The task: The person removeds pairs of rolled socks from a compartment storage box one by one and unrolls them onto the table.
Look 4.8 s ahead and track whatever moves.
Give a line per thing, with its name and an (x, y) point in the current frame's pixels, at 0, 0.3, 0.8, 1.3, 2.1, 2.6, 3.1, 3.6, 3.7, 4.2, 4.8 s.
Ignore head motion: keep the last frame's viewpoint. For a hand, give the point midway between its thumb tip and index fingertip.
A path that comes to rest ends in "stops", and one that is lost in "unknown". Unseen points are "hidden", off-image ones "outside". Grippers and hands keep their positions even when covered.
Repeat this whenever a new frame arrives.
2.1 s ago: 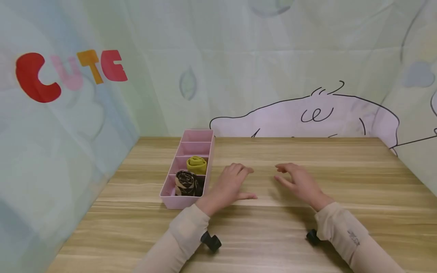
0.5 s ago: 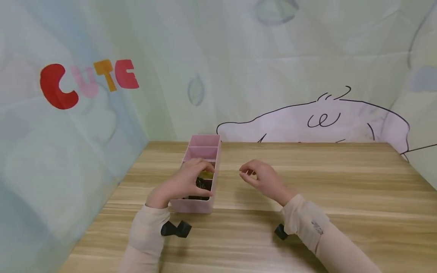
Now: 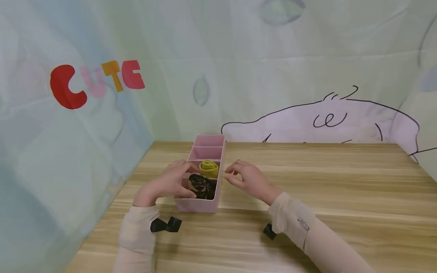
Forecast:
brown argyle sock: (202, 187) (202, 187) (202, 187) (192, 183) (196, 182) (198, 181) (201, 181) (222, 183) (228, 184) (241, 194) (249, 202)
left hand: (189, 183) (184, 186) (178, 186) (178, 187) (179, 187) (180, 187) (185, 180) (193, 176) (195, 176) (207, 176) (228, 188)
right hand: (218, 174) (204, 175) (188, 180) (187, 182) (186, 180) (188, 172) (194, 168) (215, 170) (220, 171) (236, 181) (244, 187)

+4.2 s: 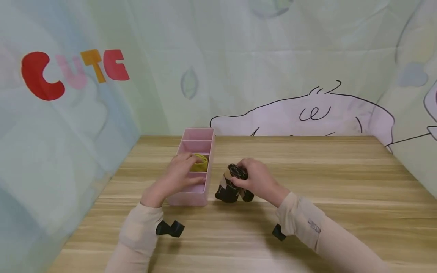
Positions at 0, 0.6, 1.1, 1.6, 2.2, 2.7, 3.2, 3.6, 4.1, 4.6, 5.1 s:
brown argyle sock: (233, 185) (241, 194) (249, 195) (256, 196) (257, 196) (257, 196) (256, 193) (256, 194) (257, 193) (258, 190) (258, 189)
left hand: (196, 171) (218, 181) (232, 190) (240, 193) (242, 188) (243, 186) (241, 194) (243, 204) (243, 207) stops
right hand: (226, 174) (234, 181) (245, 179) (256, 185) (257, 182) (253, 189) (253, 190) (252, 189) (252, 181) (251, 173) (251, 172)

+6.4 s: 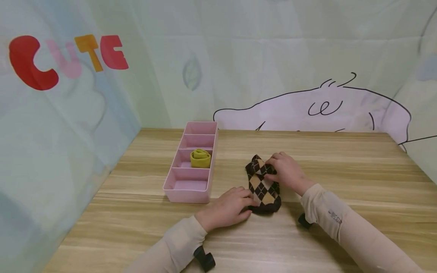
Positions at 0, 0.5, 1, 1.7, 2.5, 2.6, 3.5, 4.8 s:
right hand: (257, 169) (257, 163) (258, 159) (260, 156) (259, 160) (259, 160) (259, 156) (262, 147)

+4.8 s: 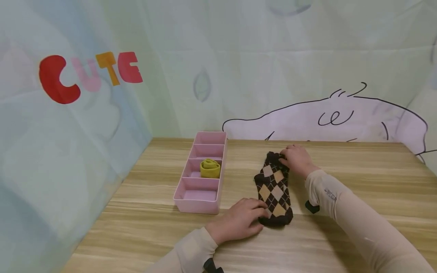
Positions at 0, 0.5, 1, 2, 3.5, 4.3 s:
right hand: (271, 156) (272, 156) (271, 160) (274, 152) (277, 149) (275, 152)

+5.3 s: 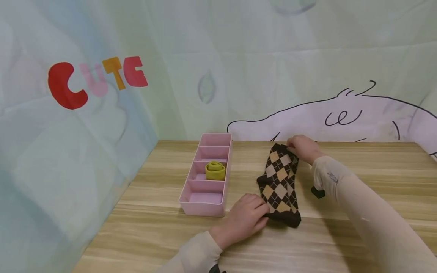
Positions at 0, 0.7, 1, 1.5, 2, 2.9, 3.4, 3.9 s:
brown argyle sock: (277, 182) (262, 181) (256, 182) (252, 184) (254, 185) (253, 193) stops
left hand: (259, 213) (246, 212) (242, 211) (239, 211) (241, 217) (204, 189) (190, 191) (187, 191)
right hand: (279, 149) (264, 148) (259, 149) (255, 150) (256, 148) (244, 146) (232, 148) (211, 161)

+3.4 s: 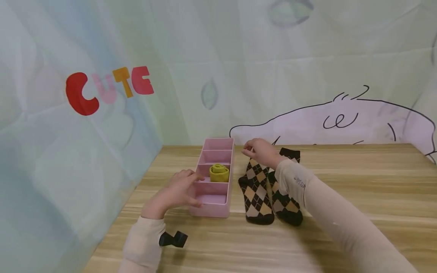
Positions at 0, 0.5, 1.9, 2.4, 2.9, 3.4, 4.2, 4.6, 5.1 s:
rolled yellow socks: (219, 173) (219, 173) (219, 169) (222, 166) (235, 165) (252, 166) (273, 177) (284, 181) (301, 189)
left hand: (196, 191) (193, 192) (193, 192) (197, 188) (209, 183) (227, 178) (246, 181) (255, 185) (269, 195)
right hand: (235, 151) (215, 163) (210, 166) (213, 159) (225, 158) (241, 159) (265, 169) (277, 173) (295, 181)

